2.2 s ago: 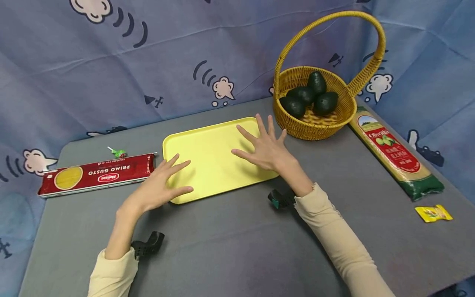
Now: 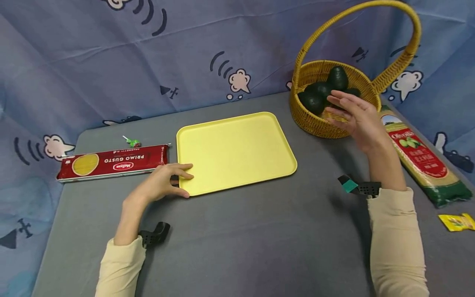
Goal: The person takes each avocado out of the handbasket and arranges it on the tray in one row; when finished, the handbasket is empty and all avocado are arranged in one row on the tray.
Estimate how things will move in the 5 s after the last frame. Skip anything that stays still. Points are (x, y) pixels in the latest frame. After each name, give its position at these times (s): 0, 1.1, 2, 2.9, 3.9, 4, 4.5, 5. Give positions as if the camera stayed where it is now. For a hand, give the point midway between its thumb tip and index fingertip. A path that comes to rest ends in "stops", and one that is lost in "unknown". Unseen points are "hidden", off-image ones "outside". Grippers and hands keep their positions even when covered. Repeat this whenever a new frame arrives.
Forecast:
dark green avocado: (311, 102) (311, 102) (309, 103) (313, 106) (315, 107) (315, 108) (316, 107) (320, 105)
right hand: (341, 96) (325, 98) (323, 101) (320, 108) (324, 109) (325, 109) (326, 107) (331, 102)

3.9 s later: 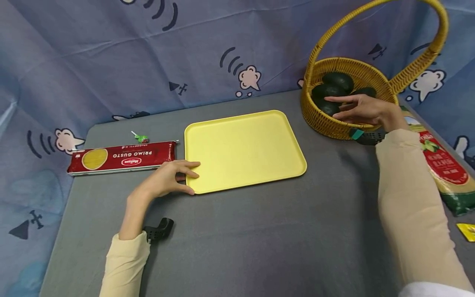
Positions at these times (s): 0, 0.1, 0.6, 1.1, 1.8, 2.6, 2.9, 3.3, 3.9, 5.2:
dark green avocado: (327, 106) (328, 107) (329, 106) (333, 105) (342, 100) (333, 102) (319, 111) (294, 124) (264, 130) (213, 127)
right hand: (337, 108) (338, 108) (339, 106) (345, 102) (358, 98) (349, 102) (335, 113) (309, 124) (277, 129) (224, 125)

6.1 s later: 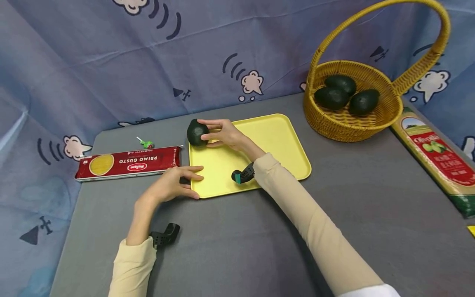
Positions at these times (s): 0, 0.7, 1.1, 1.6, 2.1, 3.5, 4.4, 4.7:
right hand: (208, 129) (207, 130) (209, 130) (212, 129) (229, 125) (361, 95) (376, 92) (373, 95)

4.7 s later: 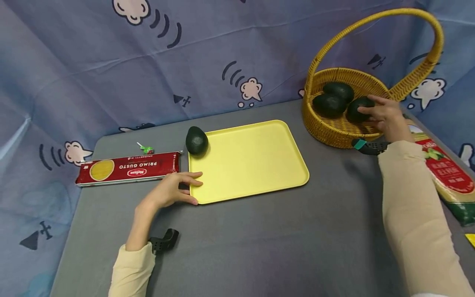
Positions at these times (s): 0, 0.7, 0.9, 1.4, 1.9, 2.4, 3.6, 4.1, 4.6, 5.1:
dark green avocado: (360, 110) (357, 109) (360, 108) (362, 104) (362, 105) (358, 107) (292, 141) (262, 144) (248, 137) (236, 132)
right hand: (370, 102) (365, 101) (367, 101) (369, 98) (372, 103) (371, 107) (307, 142) (274, 144) (260, 136) (247, 131)

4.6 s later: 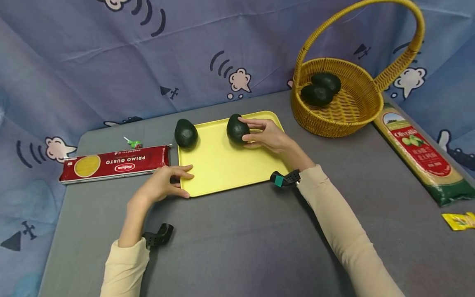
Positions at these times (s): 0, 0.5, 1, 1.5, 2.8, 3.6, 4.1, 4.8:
dark green avocado: (238, 130) (225, 125) (218, 126) (212, 125) (207, 127) stops
right hand: (250, 128) (237, 123) (227, 125) (222, 124) (218, 123) (221, 123) (228, 123) (270, 118)

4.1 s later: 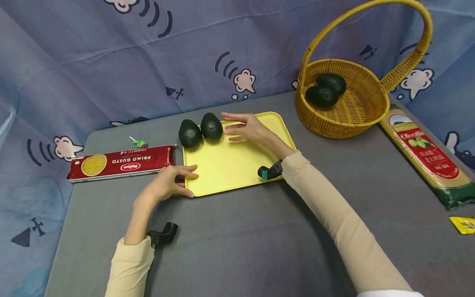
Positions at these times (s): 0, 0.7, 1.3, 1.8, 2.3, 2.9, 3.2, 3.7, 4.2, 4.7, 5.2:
dark green avocado: (321, 96) (321, 96) (321, 96) (321, 96) (315, 99) (316, 100) (317, 100) (318, 100) (320, 100) (326, 102) (333, 96)
right hand: (233, 123) (275, 119) (351, 91) (350, 86) (338, 89) (322, 93) (325, 95) (326, 95) (330, 93) (337, 95) (344, 91)

